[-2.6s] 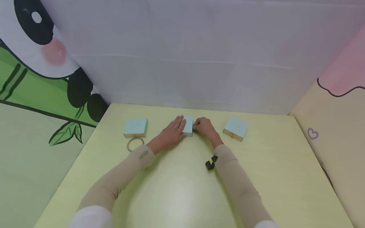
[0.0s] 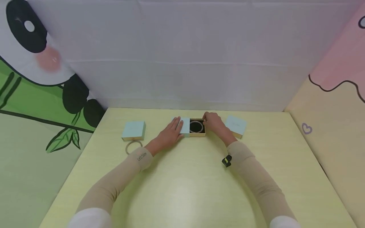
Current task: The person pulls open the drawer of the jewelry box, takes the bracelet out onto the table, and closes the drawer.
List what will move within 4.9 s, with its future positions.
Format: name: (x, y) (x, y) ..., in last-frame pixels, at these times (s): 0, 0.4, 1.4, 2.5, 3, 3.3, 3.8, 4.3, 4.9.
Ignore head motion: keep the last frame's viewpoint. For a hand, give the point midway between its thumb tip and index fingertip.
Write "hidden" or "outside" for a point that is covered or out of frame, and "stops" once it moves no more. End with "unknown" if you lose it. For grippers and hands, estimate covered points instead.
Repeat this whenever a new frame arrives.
silver bangle bracelet: (196, 127) hidden hidden (196, 126) (196, 132) (194, 138) (192, 143) stops
right hand: (198, 121) (186, 121) (187, 127) (188, 127) (186, 134) (186, 137) (183, 144) stops

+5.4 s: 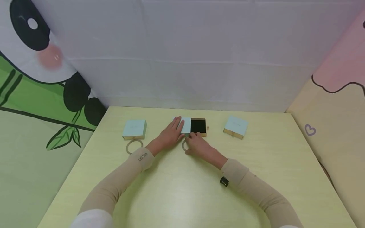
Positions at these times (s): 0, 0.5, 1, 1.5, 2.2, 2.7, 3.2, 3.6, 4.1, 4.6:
right hand: (181, 146) (195, 129) (203, 126) (202, 128) (198, 128) (194, 128) (187, 128) (187, 127) (188, 127) (195, 128)

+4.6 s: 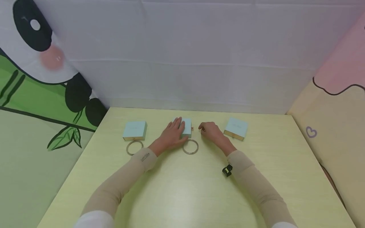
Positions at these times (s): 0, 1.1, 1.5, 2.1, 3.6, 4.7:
light blue jewelry box: (183, 128) (188, 126) (187, 126) (176, 124) stops
silver bangle bracelet: (190, 147) (191, 146) (187, 143) (176, 139) (174, 142) (174, 142)
left hand: (181, 129) (186, 131) (184, 132) (173, 128) (166, 130) (230, 138)
right hand: (196, 129) (199, 130) (201, 131) (202, 133) (203, 141) (241, 135)

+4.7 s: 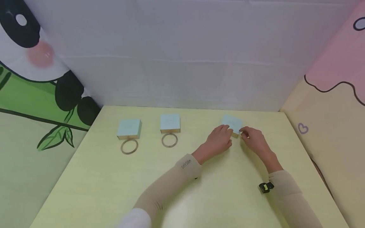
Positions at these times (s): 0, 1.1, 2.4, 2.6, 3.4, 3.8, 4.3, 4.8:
left hand: (225, 136) (233, 133) (232, 128) (231, 129) (224, 129) (227, 131) (232, 125) (228, 126)
right hand: (236, 132) (241, 138) (241, 138) (241, 139) (238, 139) stops

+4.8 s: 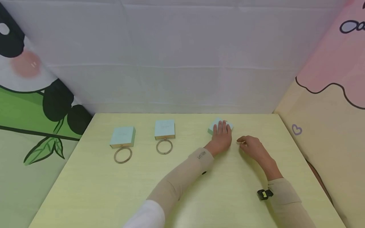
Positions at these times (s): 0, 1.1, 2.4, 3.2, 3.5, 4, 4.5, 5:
right hand: (233, 142) (230, 137) (231, 131) (241, 131) (237, 125) (227, 126) (225, 128) (225, 128)

